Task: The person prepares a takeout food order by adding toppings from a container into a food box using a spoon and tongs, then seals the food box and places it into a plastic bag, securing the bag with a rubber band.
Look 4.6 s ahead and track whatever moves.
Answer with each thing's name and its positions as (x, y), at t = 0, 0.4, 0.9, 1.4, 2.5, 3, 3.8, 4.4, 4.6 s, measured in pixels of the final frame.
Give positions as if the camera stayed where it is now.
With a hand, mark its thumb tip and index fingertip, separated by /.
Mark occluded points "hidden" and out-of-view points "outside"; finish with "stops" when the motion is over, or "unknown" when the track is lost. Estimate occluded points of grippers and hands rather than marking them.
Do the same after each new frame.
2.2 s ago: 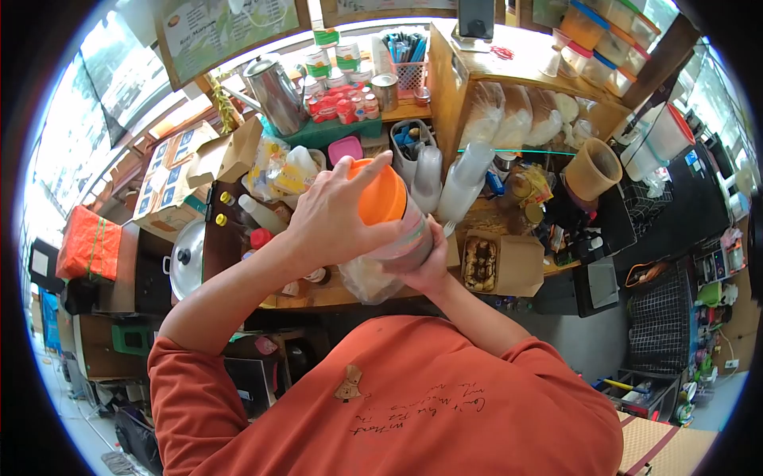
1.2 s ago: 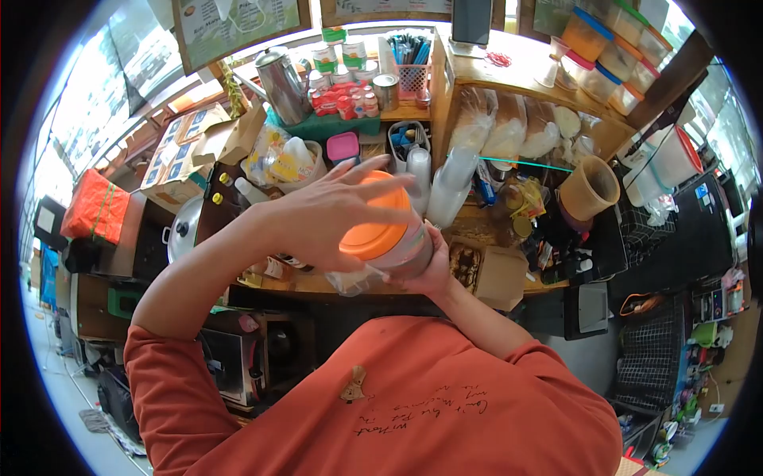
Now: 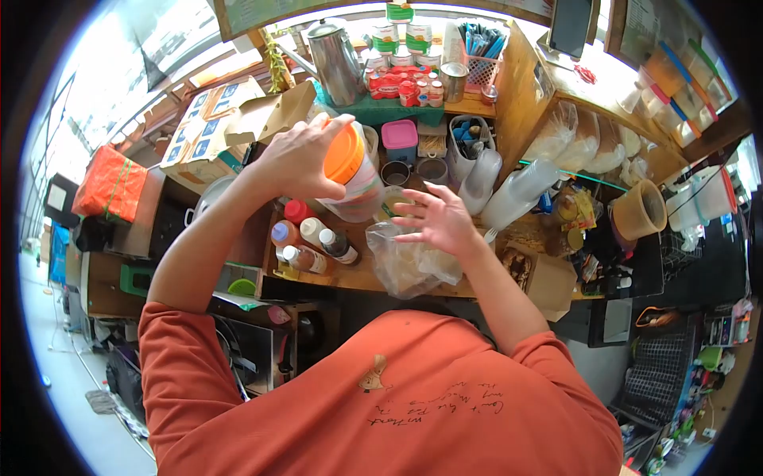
clear jar with orange lid: (348, 170) (344, 182) (345, 191) (347, 199) (343, 204) stops
left hand: (337, 189)/(353, 117) (341, 199)/(346, 138) (346, 206)/(340, 146) (351, 217)/(342, 159) (524, 314)/(518, 308) (460, 363)/(472, 359) (542, 324)/(543, 317) (539, 310)/(537, 300) (538, 311)/(535, 299)
right hand: (432, 184)/(402, 194) (464, 227)/(453, 230) (472, 254)/(463, 259) (491, 294)/(485, 302) (592, 339)/(588, 340) (590, 329)/(588, 326) (569, 309)/(568, 305) (592, 350)/(583, 331) (593, 351)/(585, 338)

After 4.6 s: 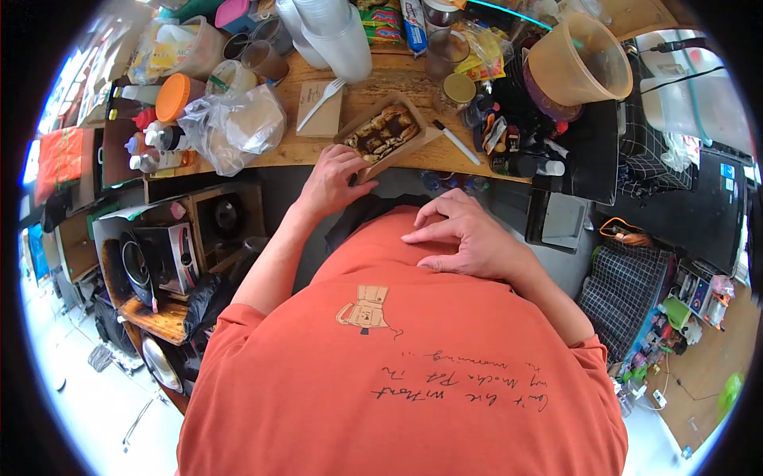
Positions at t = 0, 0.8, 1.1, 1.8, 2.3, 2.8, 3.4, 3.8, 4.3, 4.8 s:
brown cardboard food box: (384, 136) (384, 139) (387, 140) (390, 147) (394, 147) (399, 148) (396, 153) (425, 172) (439, 182) (445, 187)
left hand: (371, 185)/(365, 168) (356, 176)/(349, 160) (354, 154)/(346, 135) (351, 136)/(344, 130) (351, 128)/(351, 127) (352, 123)/(347, 117) (341, 123)/(343, 119) (376, 110)/(388, 114) unknown
right hand: (428, 267)/(414, 241) (423, 157)/(418, 134) (410, 149)/(418, 117) (404, 151)/(413, 124) (413, 123)/(402, 128) (417, 124)/(403, 134) (432, 125)/(422, 138) (461, 138)/(458, 139) (483, 174)/(483, 194) (499, 188)/(495, 206)

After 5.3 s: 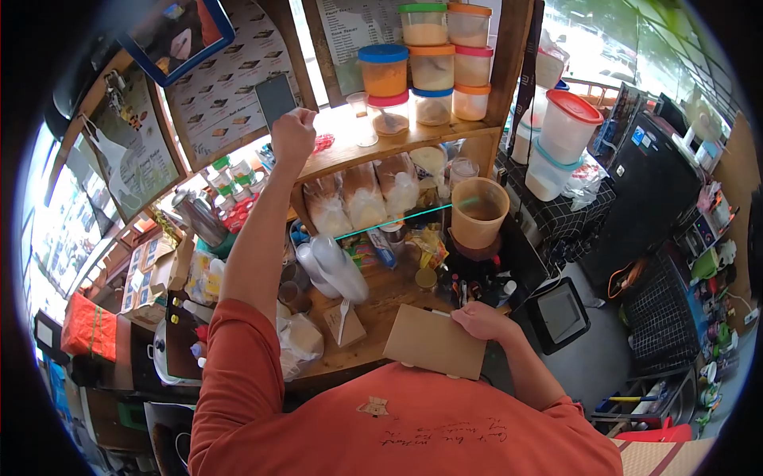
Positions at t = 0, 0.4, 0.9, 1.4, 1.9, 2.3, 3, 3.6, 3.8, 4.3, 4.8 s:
brown cardboard food box: (435, 342) (438, 337) (439, 335) (432, 340) (417, 349) (410, 349) (402, 330) (420, 343) stops
red rubber band: (314, 114) (361, 187) (427, 289) hidden hidden hidden (402, 332) (418, 343) stops
left hand: (312, 115)/(310, 117) (425, 279)/(424, 282) (424, 289)/(423, 293) (407, 295)/(411, 303) (385, 326)/(371, 312) (372, 365)/(388, 347) (339, 343)/(349, 323) (282, 259)/(280, 255) (292, 270)/(281, 262) (295, 276)/(285, 263) (297, 278)/(285, 264)
right hand: (454, 314)/(464, 327) (456, 308)/(464, 318) (429, 298)/(429, 288) (442, 334)/(459, 320) (431, 346)/(446, 328) (421, 349)/(436, 333) (409, 331)/(428, 326) (428, 343)/(443, 345) stops

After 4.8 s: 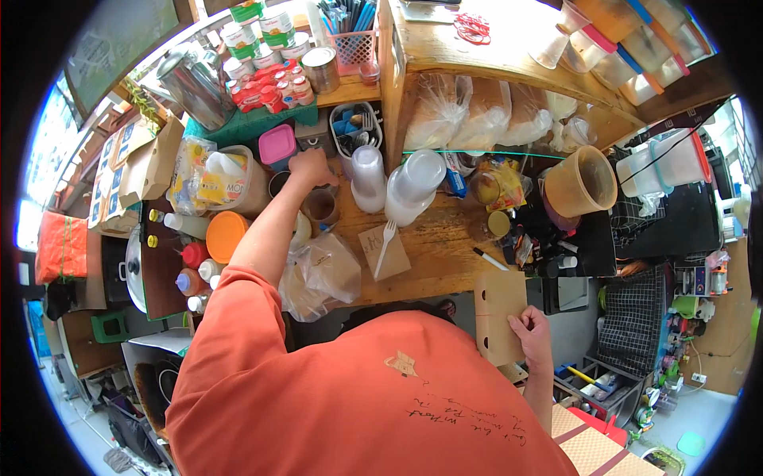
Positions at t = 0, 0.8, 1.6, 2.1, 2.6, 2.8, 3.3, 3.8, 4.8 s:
brown cardboard food box: (501, 315) (497, 319) (497, 319) (502, 314) (459, 281) (451, 273) (443, 274) (436, 277) (437, 278)
small lime-green plastic fork: hidden hidden hidden hidden (335, 212) (429, 298) (446, 275) (439, 279) (439, 279)
left hand: (334, 185)/(316, 162) (326, 155)/(314, 158) (315, 152)/(310, 152) (304, 152)/(299, 150) (320, 224)/(320, 224) (410, 303)/(410, 308) (434, 281)/(434, 291) (378, 367)/(367, 360) (204, 298)/(204, 303)
right hand: (509, 319)/(525, 325) (507, 321)/(522, 328) (506, 323)/(522, 331) (511, 316)/(527, 325) (468, 287)/(478, 291) (458, 283)/(465, 284) (447, 305)/(446, 280) (446, 300)/(446, 273) (454, 324)/(452, 318)

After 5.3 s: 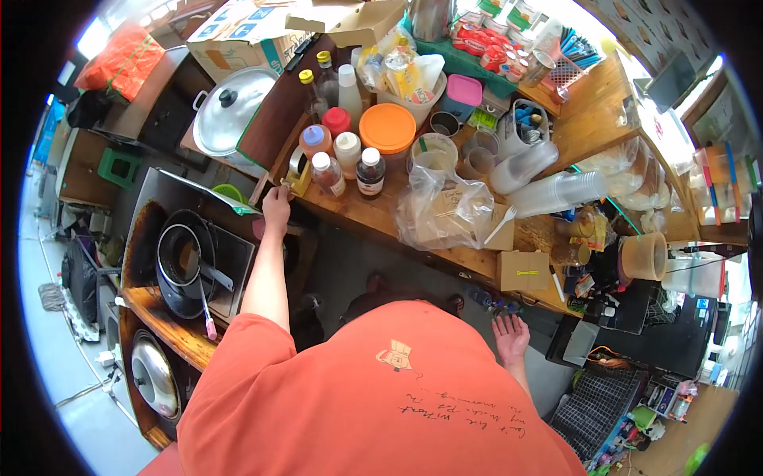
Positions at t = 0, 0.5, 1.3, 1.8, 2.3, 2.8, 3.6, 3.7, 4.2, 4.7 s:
left hand: (284, 183)/(289, 188) (312, 220)/(315, 225) (521, 265)/(520, 267) (529, 262)/(524, 261) (520, 267)/(514, 263) (523, 264)/(518, 260) (522, 270)/(515, 269) (524, 271)/(516, 272) (524, 274)/(520, 269) (510, 271)/(500, 259)
right hand: (520, 318)/(512, 314) (522, 305)/(520, 301) (538, 276)/(537, 272) (539, 276)/(536, 272) (539, 276)/(536, 273) (541, 277)/(538, 274) (539, 276)/(536, 273) (540, 276)/(536, 273) (539, 277)/(538, 274) (549, 283)/(551, 272)

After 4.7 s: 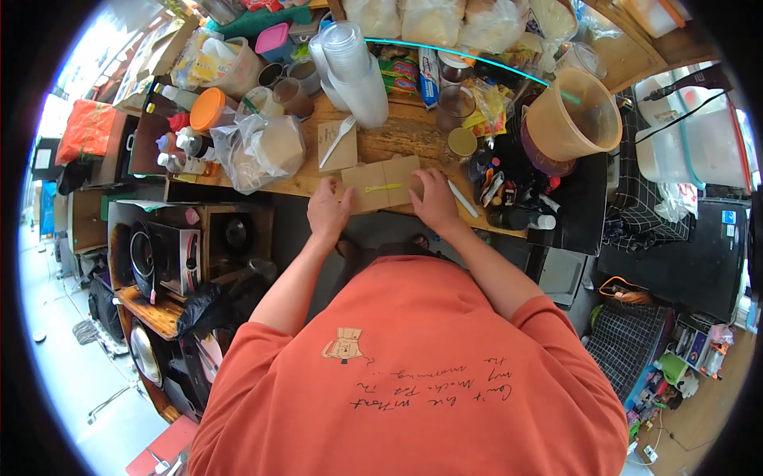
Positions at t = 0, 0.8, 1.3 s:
brown cardboard food box: (381, 184) (283, 215) (171, 238)
red rubber band: (384, 176) (276, 209) (166, 235)
small lime-green plastic fork: (383, 188) (282, 220) (170, 246)
left hand: (349, 189)/(334, 179) (253, 226)/(269, 230) (152, 261)/(168, 257)
right hand: (412, 192)/(413, 177) (331, 179)/(329, 175) (233, 137)/(240, 137)

